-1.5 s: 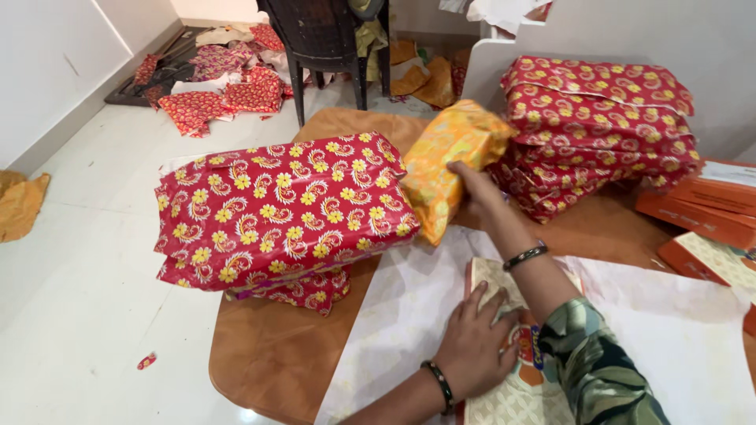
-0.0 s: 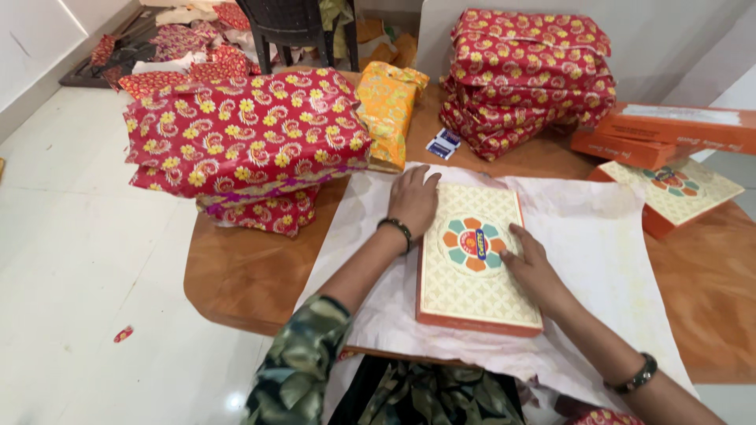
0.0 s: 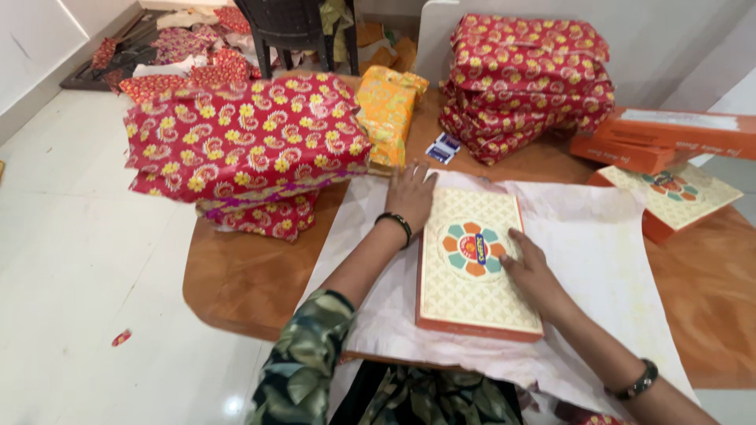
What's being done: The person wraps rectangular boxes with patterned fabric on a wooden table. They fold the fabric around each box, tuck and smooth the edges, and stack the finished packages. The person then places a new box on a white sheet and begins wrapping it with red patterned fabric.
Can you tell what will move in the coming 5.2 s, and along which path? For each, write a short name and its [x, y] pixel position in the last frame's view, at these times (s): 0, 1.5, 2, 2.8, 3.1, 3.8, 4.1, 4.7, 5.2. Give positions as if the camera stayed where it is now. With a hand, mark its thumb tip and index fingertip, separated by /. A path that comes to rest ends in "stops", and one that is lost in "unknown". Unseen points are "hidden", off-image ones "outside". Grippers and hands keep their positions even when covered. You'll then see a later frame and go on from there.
cream and orange sweets box: [476, 261] [480, 256] [481, 255] [483, 240] stops
red floral wrapping sheet with white back: [496, 281] [496, 281] [493, 277] [492, 258] [491, 255] [495, 255] stops
left hand: [428, 191]/[431, 172] [446, 231]/[442, 198] [443, 224]/[444, 195] [445, 204]/[446, 179] [446, 207]/[443, 180] [449, 204]/[435, 180] [446, 203]/[435, 176] [418, 203]/[404, 183] [362, 212]/[335, 184]
right hand: [501, 255]/[510, 230] [510, 252]/[513, 229] [511, 249]/[512, 228] [512, 236]/[510, 219] [512, 238]/[511, 220] [486, 234]/[499, 203] [473, 242]/[483, 215] stops

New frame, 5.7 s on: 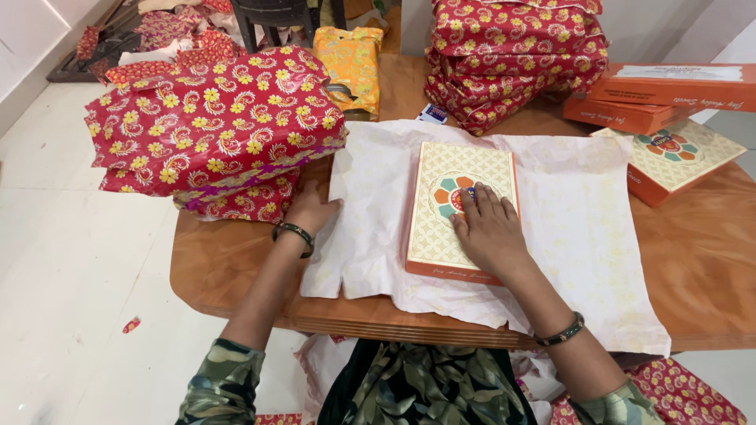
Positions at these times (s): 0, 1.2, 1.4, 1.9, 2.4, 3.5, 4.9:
cream and orange sweets box: [464, 210] [487, 185] [493, 182] [496, 179] [490, 171] [489, 207] [480, 196]
red floral wrapping sheet with white back: [487, 230] [502, 228] [505, 224] [510, 224] stops
left hand: [343, 202]/[318, 183] [468, 175]/[472, 179] [407, 171]/[410, 154] [433, 229]/[434, 195] [446, 281]/[458, 241] [448, 300]/[458, 285] [488, 284]/[481, 220]
right hand: [457, 217]/[468, 190] [456, 251]/[457, 212] [462, 239]/[467, 207] [471, 239]/[476, 212] [477, 210]/[480, 191] [489, 201]/[506, 179] [477, 213]/[487, 188]

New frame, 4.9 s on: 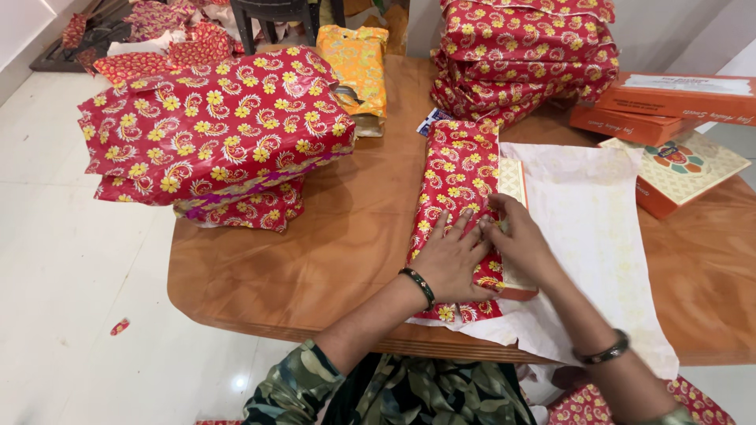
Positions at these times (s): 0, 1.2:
red floral wrapping sheet with white back: [520, 238] [502, 228]
right hand: [485, 222]/[496, 196] [528, 186]/[511, 193]

